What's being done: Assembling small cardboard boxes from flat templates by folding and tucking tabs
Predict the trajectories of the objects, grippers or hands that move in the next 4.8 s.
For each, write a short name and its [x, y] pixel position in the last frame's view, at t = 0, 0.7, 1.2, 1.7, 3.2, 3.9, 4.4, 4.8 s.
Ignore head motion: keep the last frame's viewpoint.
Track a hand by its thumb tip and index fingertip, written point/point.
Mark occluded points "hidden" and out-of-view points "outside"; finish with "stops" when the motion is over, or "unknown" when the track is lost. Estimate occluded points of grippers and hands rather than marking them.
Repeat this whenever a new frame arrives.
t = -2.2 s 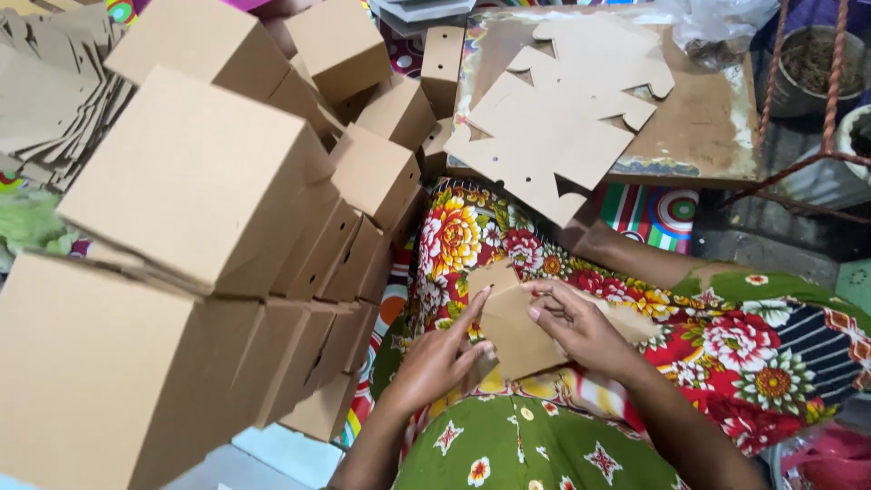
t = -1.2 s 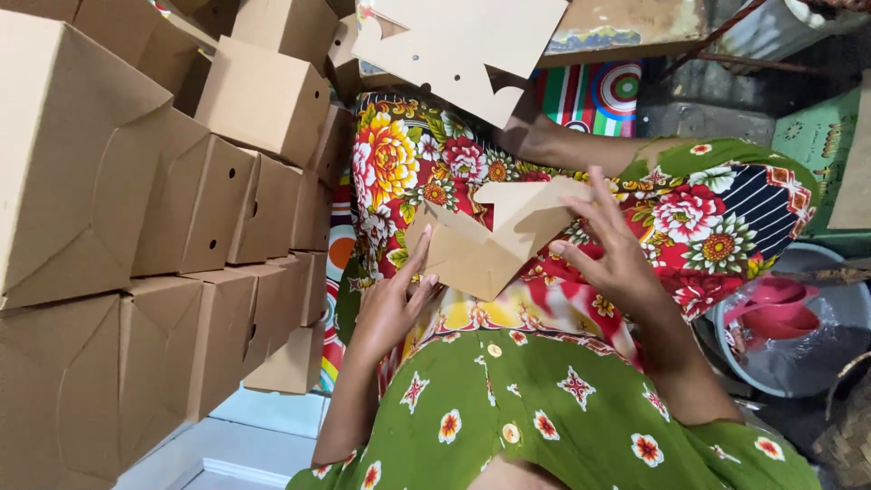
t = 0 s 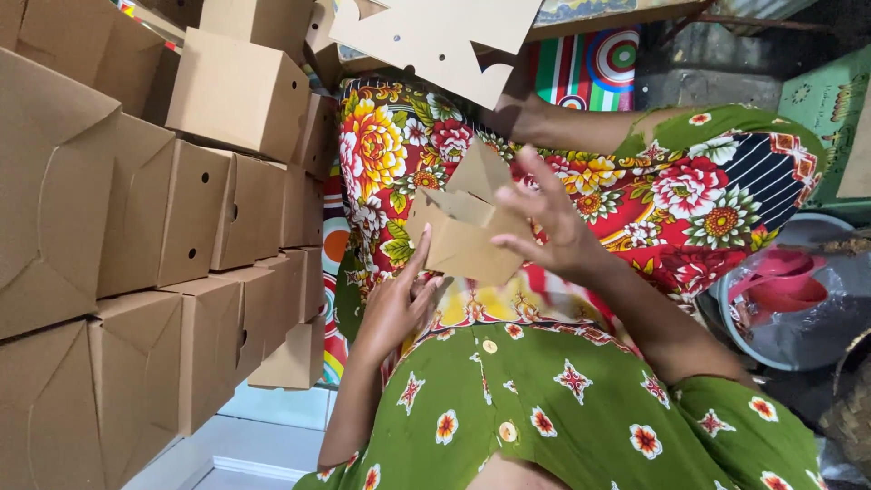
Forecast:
small brown cardboard box: [465, 229] [455, 230] [438, 221] [431, 243] stops
left hand: [439, 285]/[423, 229] [425, 282]/[397, 231] [395, 262]/[366, 220] [396, 262]/[379, 217] [412, 289]/[386, 243] [425, 277]/[387, 236] [424, 281]/[387, 236] [433, 279]/[398, 229]
right hand: [497, 240]/[493, 193] [499, 258]/[479, 213] [480, 199]/[484, 151] [476, 264]/[469, 226] [474, 261]/[468, 210] [459, 217]/[447, 208] [461, 226]/[454, 224] [426, 241]/[423, 231]

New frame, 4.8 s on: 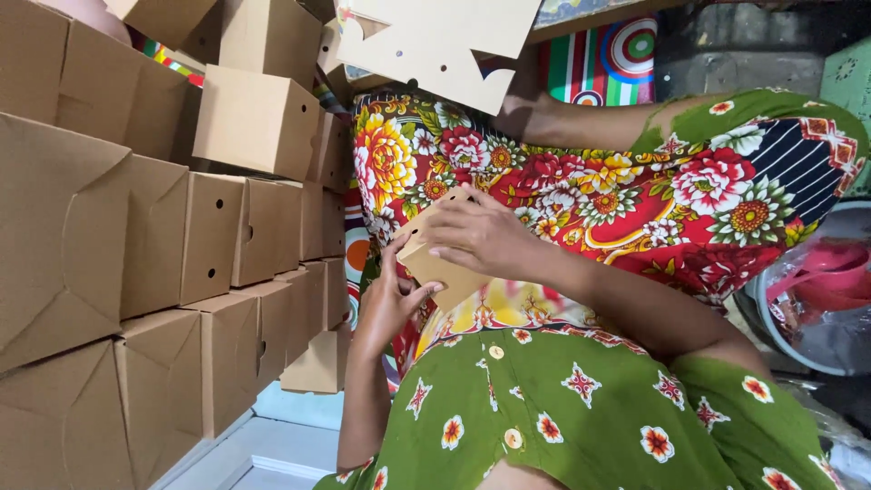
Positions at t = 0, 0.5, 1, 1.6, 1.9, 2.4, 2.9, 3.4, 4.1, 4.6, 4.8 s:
small brown cardboard box: [441, 256] [443, 258] [451, 255] [452, 255] [450, 254] [444, 252] [262, 72] [220, 117] stops
die-cut cardboard box template: [435, 35] [435, 35] [435, 35] [435, 35] [435, 35] [435, 35] [435, 35] [435, 35] [435, 13] outside outside
left hand: [440, 286]/[405, 238] [439, 293]/[400, 237] [431, 284]/[402, 239] [434, 289]/[410, 241] [431, 290]/[407, 241] [417, 286]/[383, 234] [422, 297]/[394, 252] [423, 295]/[376, 256] [436, 296]/[386, 249] [442, 300]/[399, 254] [440, 300]/[398, 256]
right hand: [431, 250]/[428, 239] [438, 252]/[431, 248] [450, 223]/[442, 188] [475, 247]/[465, 188] [490, 283]/[483, 222] [494, 268]/[485, 213] [332, 56]/[326, 45] [336, 125]/[321, 88] [447, 119]/[443, 68] [452, 102]/[451, 74] [457, 72]/[455, 66]

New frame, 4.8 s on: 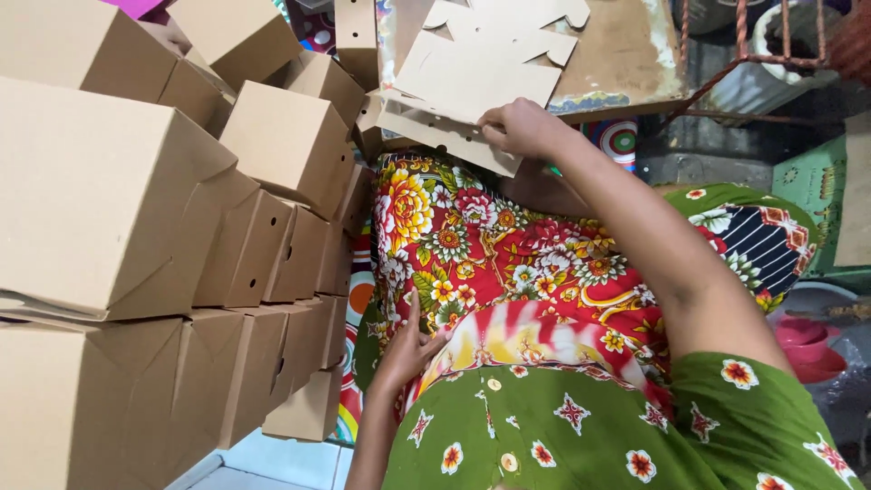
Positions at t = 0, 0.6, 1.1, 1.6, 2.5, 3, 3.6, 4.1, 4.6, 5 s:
die-cut cardboard box template: [476, 79] [522, 5] [464, 250] [478, 271] [472, 326] [496, 352] [472, 306] [478, 305] [502, 335] [491, 314]
left hand: [451, 337]/[413, 293] [452, 336]/[411, 287] [446, 343]/[435, 323] [449, 353]/[435, 319] [446, 355]/[447, 342] [460, 347]/[452, 322] [457, 349]/[436, 339] [462, 354]/[419, 278] [454, 338]/[454, 294] [449, 320]/[455, 305]
right hand: [485, 138]/[482, 134] [581, 68]/[567, 55] [580, 302]/[552, 310] [502, 346]/[489, 340] [553, 385]/[549, 385] [659, 413]/[629, 393] [546, 361]/[538, 346] [552, 353]/[560, 353] [596, 379]/[601, 374] [568, 279]/[578, 262]

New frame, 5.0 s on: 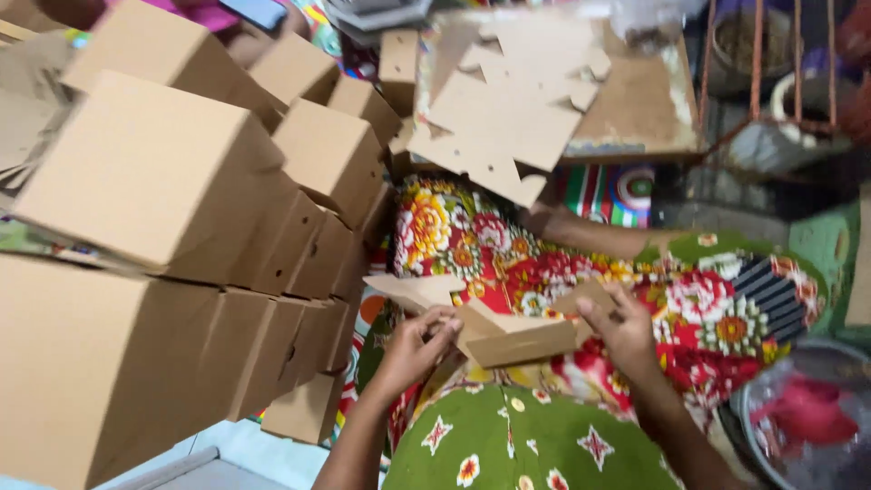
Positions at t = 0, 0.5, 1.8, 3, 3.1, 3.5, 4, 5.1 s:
die-cut cardboard box template: [497, 329] [494, 331] [506, 322] [496, 348] [492, 340] [491, 324] [484, 325] [482, 316]
left hand: [456, 331]/[463, 318] [453, 327]/[450, 323] [477, 332]/[478, 325] [466, 337]/[458, 352] [460, 336]/[457, 331] [460, 325]/[454, 320] [461, 333]/[454, 329] [468, 341]/[458, 355]
right hand: [574, 306]/[585, 292] [601, 363]/[601, 354] [576, 331]/[553, 315] [547, 340]/[533, 339] [570, 351]/[551, 340] [560, 341]/[567, 342] [526, 331]/[529, 326] [523, 351]/[521, 350]

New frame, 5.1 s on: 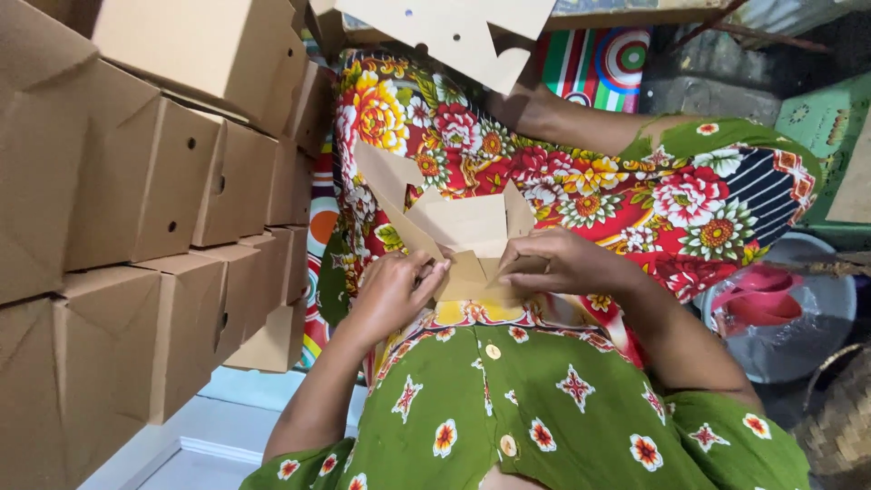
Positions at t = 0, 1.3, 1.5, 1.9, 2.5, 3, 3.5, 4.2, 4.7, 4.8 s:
die-cut cardboard box template: [456, 238] [447, 235] [450, 236] [445, 236] [445, 235] [456, 225] [468, 223] [466, 221] [460, 212] [458, 212]
left hand: [440, 269]/[429, 283] [427, 265]/[407, 293] [432, 266]/[415, 290] [434, 269]/[410, 291] [426, 274]/[409, 300] [441, 276]/[420, 297] [453, 268]/[432, 286] [456, 266]/[449, 254] [455, 268]/[454, 257] [453, 269]/[442, 272]
right hand: [505, 277]/[503, 276] [499, 280]/[498, 278] [507, 267]/[503, 265] [509, 270]/[504, 271] [500, 273]/[502, 265] [505, 271]/[499, 272] [494, 258]/[485, 253] [548, 270]/[530, 252] [519, 254]/[494, 253] [515, 254]/[493, 252]

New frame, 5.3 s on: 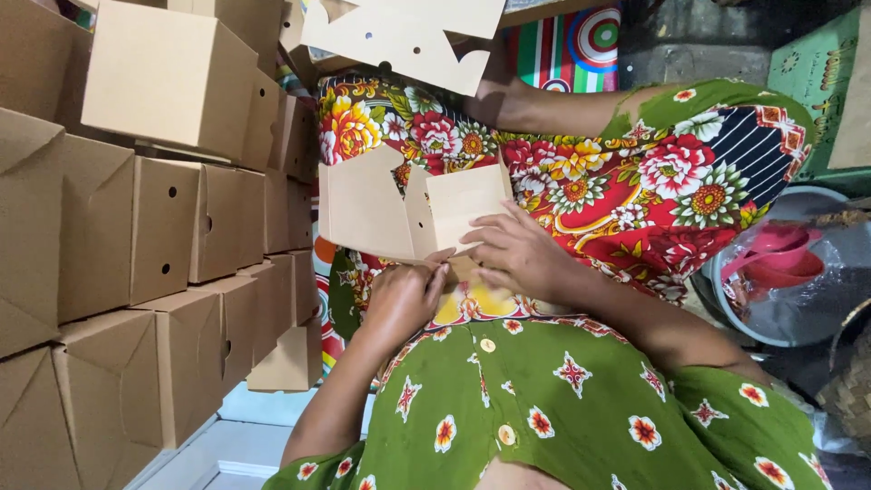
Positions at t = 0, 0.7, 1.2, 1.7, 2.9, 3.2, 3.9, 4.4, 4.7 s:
die-cut cardboard box template: [433, 218] [431, 215] [438, 214] [439, 215] [410, 220] [416, 223] [472, 240] [462, 240] [467, 235]
left hand: [453, 273]/[432, 294] [439, 271]/[446, 248] [447, 273]/[439, 285] [453, 275]/[447, 272] [400, 289]/[412, 285] [401, 287]/[414, 283] [361, 262]/[360, 213] [387, 270]/[395, 225] [401, 269]/[409, 252]
right hand: [474, 273]/[479, 263] [476, 252]/[478, 248] [489, 266]/[483, 255] [501, 254]/[486, 232] [540, 165]/[530, 139] [500, 201]/[471, 181] [505, 244]/[485, 233] [442, 251]/[433, 242] [449, 284]/[445, 262]

